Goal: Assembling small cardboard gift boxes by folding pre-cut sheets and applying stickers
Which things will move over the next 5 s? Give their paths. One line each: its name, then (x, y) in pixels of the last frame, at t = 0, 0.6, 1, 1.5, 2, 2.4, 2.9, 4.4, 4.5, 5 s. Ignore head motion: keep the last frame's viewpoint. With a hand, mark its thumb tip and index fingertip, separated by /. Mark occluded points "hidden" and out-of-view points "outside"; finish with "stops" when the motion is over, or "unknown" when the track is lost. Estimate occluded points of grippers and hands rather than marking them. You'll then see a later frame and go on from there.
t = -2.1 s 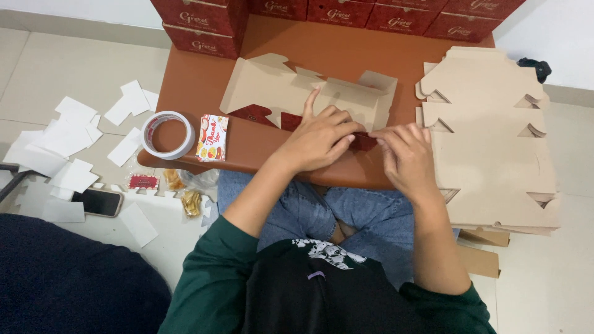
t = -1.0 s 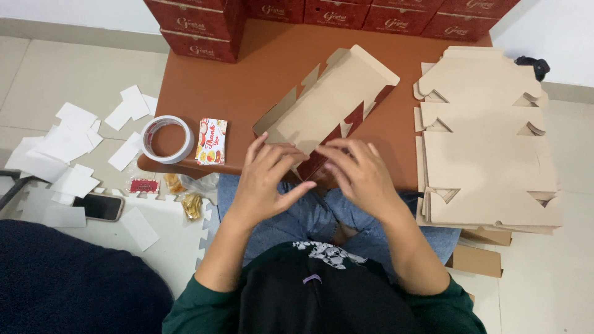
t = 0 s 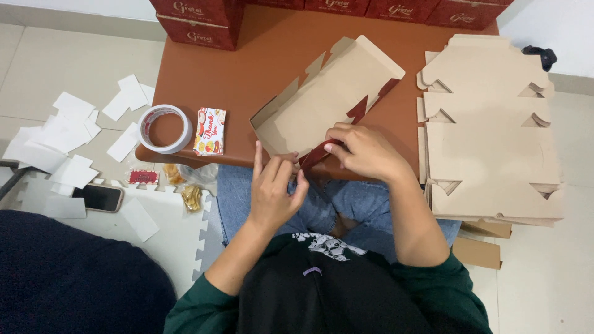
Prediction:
left hand: (300, 171)/(296, 176) (306, 166)/(300, 173) (316, 161)/(311, 157) (313, 154)/(310, 148) (312, 154)/(310, 151) (313, 154)/(313, 150) (316, 154)/(316, 151) (314, 154)/(318, 146) (323, 157)/(321, 149) (300, 162)/(315, 144)
right hand: (333, 146)/(332, 153) (330, 143)/(333, 150) (337, 139)/(328, 136) (371, 117)/(370, 107) (346, 128)/(346, 126) (342, 134)/(337, 138) (344, 135)/(336, 143) (338, 142)/(324, 143) (336, 146)/(323, 148) (333, 167)/(332, 148)

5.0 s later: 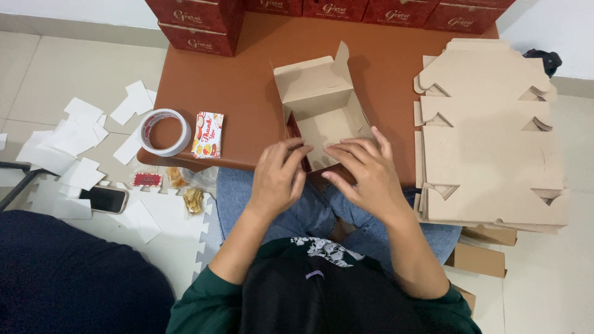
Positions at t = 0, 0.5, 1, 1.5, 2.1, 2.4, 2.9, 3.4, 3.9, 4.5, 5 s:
red and kraft cardboard gift box: (322, 113) (323, 106) (321, 102) (324, 100) (327, 105) (322, 101) (326, 98) stops
Thank You sticker card: (208, 135) (208, 135) (208, 135) (208, 135) (208, 135) (208, 135) (208, 128) (197, 122) (315, 118) (324, 116) (317, 120)
left hand: (296, 163)/(311, 146) (288, 136)/(299, 129) (296, 130)/(297, 130) (309, 141)/(311, 131) (314, 148)/(308, 146) (247, 153)/(249, 143) (202, 161)/(203, 153) (187, 147)/(164, 131) (293, 119)/(290, 99) (305, 101)/(310, 101) (314, 92)/(314, 92)
right hand: (329, 168)/(328, 150) (323, 160)/(320, 142) (327, 154)/(319, 143) (320, 161)/(318, 145) (346, 151)/(341, 147) (285, 158)/(281, 149) (210, 126)/(214, 104) (219, 114)/(221, 107) (340, 115)/(344, 113) (342, 115)/(346, 113) (344, 106)/(351, 107)

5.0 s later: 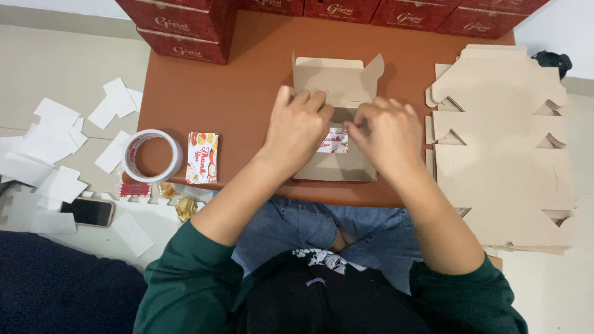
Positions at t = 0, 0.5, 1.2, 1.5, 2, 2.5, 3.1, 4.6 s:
red and kraft cardboard gift box: (338, 117) (335, 131) (342, 128) (339, 141) (340, 146) (333, 157) (335, 149) outside
left hand: (322, 113)/(322, 113) (300, 65)/(293, 57) (291, 142)/(280, 91) (276, 146)/(279, 120) (296, 157)/(286, 128) (293, 176)/(289, 148) (298, 176)/(297, 164) (119, 36)/(113, 16)
right hand: (355, 126)/(363, 127) (374, 65)/(385, 58) (392, 140)/(421, 99) (395, 155)/(412, 120) (372, 164)/(401, 125) (366, 186)/(385, 145) (368, 182)/(366, 179) (255, 54)/(241, 39)

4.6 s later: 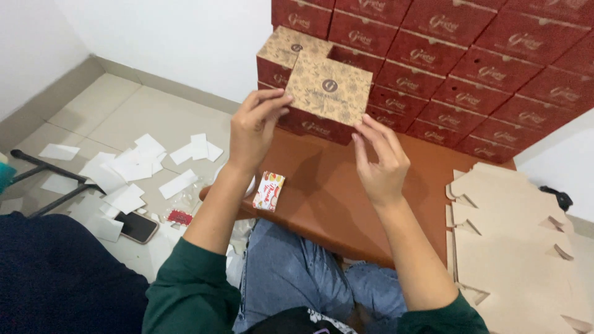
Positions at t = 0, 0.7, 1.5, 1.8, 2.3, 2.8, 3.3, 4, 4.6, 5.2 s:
red and kraft cardboard gift box: (328, 96) (297, 29) (293, 20) (294, 38) (294, 38) hidden hidden hidden hidden hidden
flat die-cut cardboard box sheet: (520, 255) (520, 255) (520, 255) (520, 255) (520, 255) (520, 255) (536, 262) (523, 257) (526, 255) (524, 244)
left hand: (286, 106)/(293, 96) (271, 41)/(249, 9) (265, 46)/(248, 23) (294, 104)/(275, 67) (391, 235)/(387, 205) (395, 235)/(397, 211) (490, 324)/(496, 308) (487, 325)/(490, 305) (513, 309)/(509, 309) (534, 298)/(541, 300)
right hand: (358, 133)/(356, 123) (309, 73)/(332, 31) (316, 74)/(325, 22) (335, 140)/(346, 106) (394, 248)/(406, 224) (401, 248)/(414, 223) (555, 332)/(553, 310) outside/(545, 327) outside/(549, 327) (577, 331)/(571, 319)

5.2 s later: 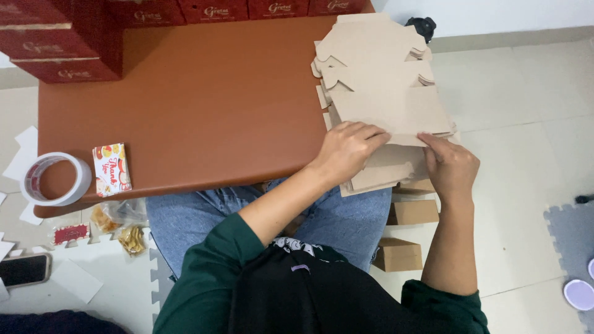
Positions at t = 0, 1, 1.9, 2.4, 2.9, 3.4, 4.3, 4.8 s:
flat die-cut cardboard box sheet: (382, 88) (230, 110) (234, 112) (244, 133) (249, 124) (253, 125) (252, 138) (253, 140)
left hand: (377, 140)/(384, 138) (175, 174)/(165, 156) (198, 181)/(180, 153) (171, 196)/(184, 180) (186, 145)/(160, 117) (191, 144)/(182, 131) (246, 140)/(214, 109) (247, 140)/(218, 110)
right hand: (431, 147)/(423, 139) (250, 155)/(244, 142) (216, 210)/(210, 158) (304, 178)/(289, 170) (278, 129)/(287, 97) (204, 152)/(198, 122) (255, 183)/(264, 155) (262, 160)/(276, 133)

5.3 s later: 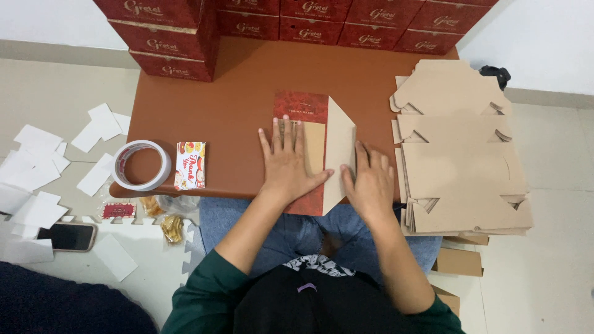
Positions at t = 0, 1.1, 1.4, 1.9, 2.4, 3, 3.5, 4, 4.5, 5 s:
flat die-cut cardboard box sheet: (314, 153) (301, 138) (295, 138) (296, 137) (295, 138) (306, 119) (307, 86) (311, 105) (312, 111) (312, 110)
left hand: (328, 174)/(300, 124) (263, 159)/(263, 119) (265, 159)/(285, 138) (266, 157)/(285, 138) (260, 156)/(268, 122) (305, 188)/(303, 150) (294, 153)/(293, 107) (295, 180)/(299, 173) (310, 196)/(314, 174) (311, 199)/(307, 172)
right hand: (343, 168)/(357, 149) (301, 176)/(302, 141) (298, 159)/(303, 130) (296, 95)/(312, 67) (285, 187)/(313, 144) (375, 88)/(375, 87) (348, 135)/(343, 119) (373, 183)/(376, 170) (338, 207)/(351, 175) (320, 191)/(330, 159)

